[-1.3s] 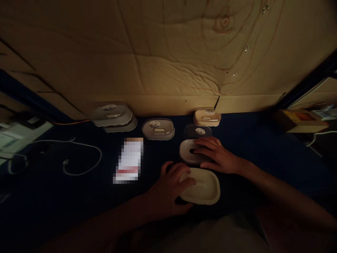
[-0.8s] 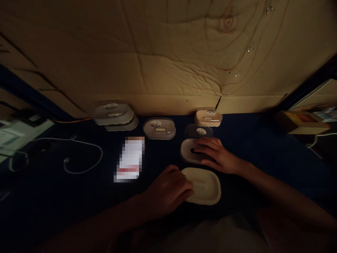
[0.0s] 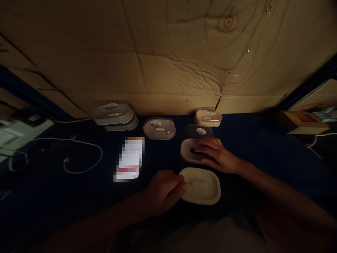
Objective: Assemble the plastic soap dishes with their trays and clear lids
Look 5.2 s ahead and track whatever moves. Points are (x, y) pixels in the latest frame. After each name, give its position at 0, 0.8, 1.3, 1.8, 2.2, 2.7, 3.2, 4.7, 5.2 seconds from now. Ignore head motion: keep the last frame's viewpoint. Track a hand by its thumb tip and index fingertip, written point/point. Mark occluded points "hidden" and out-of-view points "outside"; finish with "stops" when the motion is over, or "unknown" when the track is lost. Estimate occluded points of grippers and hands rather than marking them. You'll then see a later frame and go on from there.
cream soap dish base: (200, 186) (200, 186) (200, 186) (200, 186) (200, 186) (199, 185) (195, 171) (185, 164) (188, 166)
gray slotted soap tray: (197, 150) (197, 150) (197, 150) (197, 150) (197, 150) (197, 150) (200, 144) (187, 157) (189, 159)
left hand: (186, 183)/(179, 196) (185, 176)/(189, 173) (195, 199)/(196, 181) (196, 217)/(201, 187) (194, 213)/(201, 187) (194, 210)/(195, 176) (193, 188)/(181, 154) (184, 161)/(175, 142) (182, 157)/(176, 144)
right hand: (201, 162)/(194, 151) (202, 159)/(195, 150) (212, 147)/(210, 151) (214, 134)/(211, 122) (217, 130)/(215, 119) (201, 170)/(194, 159) (212, 152)/(207, 149) (196, 180)/(188, 164) (204, 146)/(200, 131)

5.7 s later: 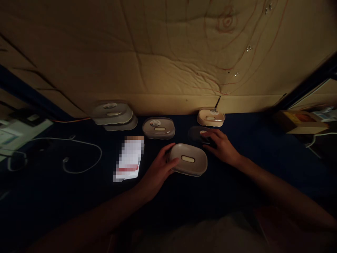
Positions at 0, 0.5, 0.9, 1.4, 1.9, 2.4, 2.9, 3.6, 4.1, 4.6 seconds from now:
gray slotted soap tray: (188, 160) (188, 157) (188, 156) (187, 157) (187, 157) (186, 157) (187, 158) (185, 131) (186, 127) (186, 127)
clear lid with sticker: (202, 134) (189, 149) (188, 153) (187, 154) (187, 155) (186, 154) (187, 155) (185, 129) (186, 125) (186, 125)
peach slotted soap tray: (211, 118) (211, 118) (211, 118) (211, 118) (211, 118) (211, 118) (211, 118) (211, 118) (212, 118) (219, 128)
clear lid with sticker: (212, 115) (212, 115) (212, 115) (212, 115) (212, 115) (212, 115) (212, 115) (212, 115) (212, 115) (219, 126)
left hand: (180, 156)/(176, 145) (175, 152)/(175, 143) (172, 149)/(174, 143) (174, 150)/(174, 145) (174, 150)/(174, 144) (174, 151)/(175, 143) (176, 151)/(176, 144) (179, 161)/(178, 148) (180, 163)/(182, 157) (184, 166)/(187, 162)
right hand: (204, 145)/(202, 134) (202, 154)/(200, 146) (196, 170)/(193, 158) (197, 170)/(194, 157) (197, 173)/(194, 158) (198, 175)/(191, 158) (197, 177)/(191, 161) (197, 142)/(190, 129) (212, 125)/(216, 113) (220, 138)/(223, 122)

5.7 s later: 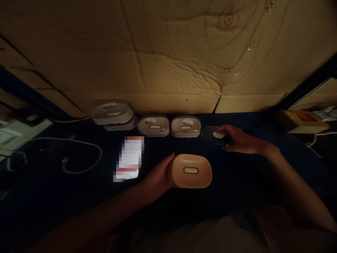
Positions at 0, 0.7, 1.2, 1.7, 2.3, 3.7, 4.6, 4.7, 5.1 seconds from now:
peach slotted soap tray: (191, 171) (191, 169) (202, 145) (202, 149) (203, 149) (200, 146) (188, 165) (188, 165) (185, 163)
cream soap dish base: (190, 174) (189, 173) (189, 171) (194, 176) (193, 176) (186, 172) (186, 173) (185, 173) (184, 171)
left hand: (175, 155)/(185, 161) (174, 153)/(188, 158) (175, 154)/(186, 158) (190, 179)/(191, 161) (181, 168)/(184, 164) (173, 156)/(182, 161) (177, 155)/(189, 159) (176, 155)/(188, 158) (173, 154)/(184, 154)
right hand: (222, 149)/(217, 133) (199, 190)/(187, 161) (207, 168)/(200, 141) (207, 166)/(198, 144) (209, 147)/(202, 138) (201, 157)/(197, 148) (192, 185)/(183, 171) (191, 185)/(182, 170) (194, 182)/(183, 169)

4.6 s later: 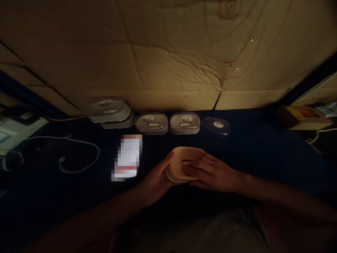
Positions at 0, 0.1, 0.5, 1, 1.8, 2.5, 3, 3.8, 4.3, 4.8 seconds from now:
gray slotted soap tray: (185, 124) (185, 124) (185, 124) (185, 124) (185, 124) (185, 124) (185, 124) (185, 124) (181, 125) (188, 134)
clear lid with sticker: (185, 122) (185, 122) (185, 122) (185, 122) (185, 122) (185, 122) (185, 122) (185, 122) (181, 122) (188, 132)
peach slotted soap tray: (187, 163) (187, 163) (185, 161) (186, 163) (186, 164) (187, 162) (208, 137) (214, 120) stops
clear lid with sticker: (216, 126) (216, 126) (216, 126) (215, 127) (190, 162) (188, 160) (210, 130) (214, 118) stops
left hand: (175, 153)/(189, 157) (175, 153)/(188, 156) (172, 152)/(183, 152) (173, 152)/(183, 153) (173, 149)/(188, 153) (172, 149)/(184, 150) (172, 149)/(194, 161) (180, 158)/(192, 168) (181, 157)/(190, 166) (172, 151)/(172, 149)
right hand: (191, 183)/(182, 169) (191, 183)/(181, 169) (193, 181)/(182, 167) (214, 139)/(212, 122) (198, 183)/(188, 158) (196, 182)/(186, 154) (216, 157)/(216, 129) (214, 132)/(211, 117) (195, 137)/(191, 122) (192, 148)/(193, 128)

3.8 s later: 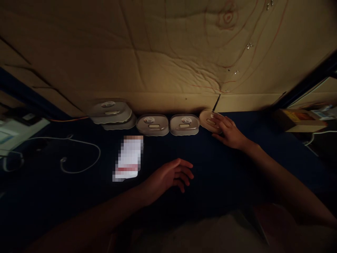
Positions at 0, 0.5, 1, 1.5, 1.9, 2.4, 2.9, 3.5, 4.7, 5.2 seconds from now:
cream soap dish base: hidden hidden hidden hidden (187, 178) (183, 168) (186, 162) (190, 168) (195, 174) (195, 172)
gray slotted soap tray: (184, 125) (182, 126) (189, 135) (184, 149) (188, 168) (185, 160) (192, 144) (194, 143) (191, 142) (191, 142)
clear lid with sticker: (184, 123) (182, 124) (189, 133) (184, 147) (190, 132) (186, 123) stops
left hand: (180, 159)/(192, 168) (181, 157)/(190, 166) (172, 152)/(172, 150) (163, 144)/(179, 147) (170, 151)/(184, 156) (167, 150)/(183, 151) (170, 148)/(183, 150) (183, 173)/(186, 160) (176, 177)/(170, 196) (190, 190)/(191, 163)
right hand: (213, 134)/(210, 119) (195, 138)/(191, 123) (192, 149)/(193, 129) (194, 158)/(193, 140) (196, 144)/(196, 130) (192, 183)/(182, 149) (197, 159)/(186, 140) (198, 157)/(192, 140) (195, 149)/(197, 153) (194, 155)/(190, 146)

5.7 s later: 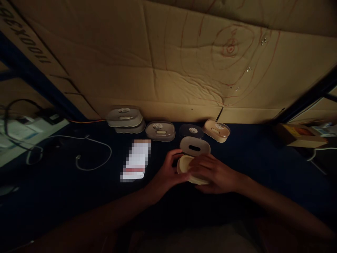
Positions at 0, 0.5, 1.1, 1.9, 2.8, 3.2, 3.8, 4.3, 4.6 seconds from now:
cream soap dish base: (194, 170) (190, 175) (186, 171) (184, 172) (186, 173) (186, 173) hidden hidden hidden
gray slotted soap tray: (195, 147) (195, 147) (191, 154) (186, 163) (187, 165) (187, 165) (184, 159) stops
clear lid with sticker: (192, 131) (192, 131) (192, 131) (192, 131) (195, 136) (195, 138) (186, 154) (183, 156) (184, 158)
left hand: (190, 175)/(182, 152) (181, 160)/(190, 163) (173, 152)/(187, 157) (171, 151)/(181, 154) (172, 153)/(179, 156) (172, 153)/(179, 155) (169, 150)/(178, 150) stops
right hand: (196, 189)/(187, 172) (199, 168)/(191, 158) (199, 169)/(194, 162) (195, 179)/(190, 171) (199, 152)/(196, 140) (201, 148)/(198, 139) (198, 165)/(193, 152) (195, 172)/(190, 158) (197, 174)/(191, 160)

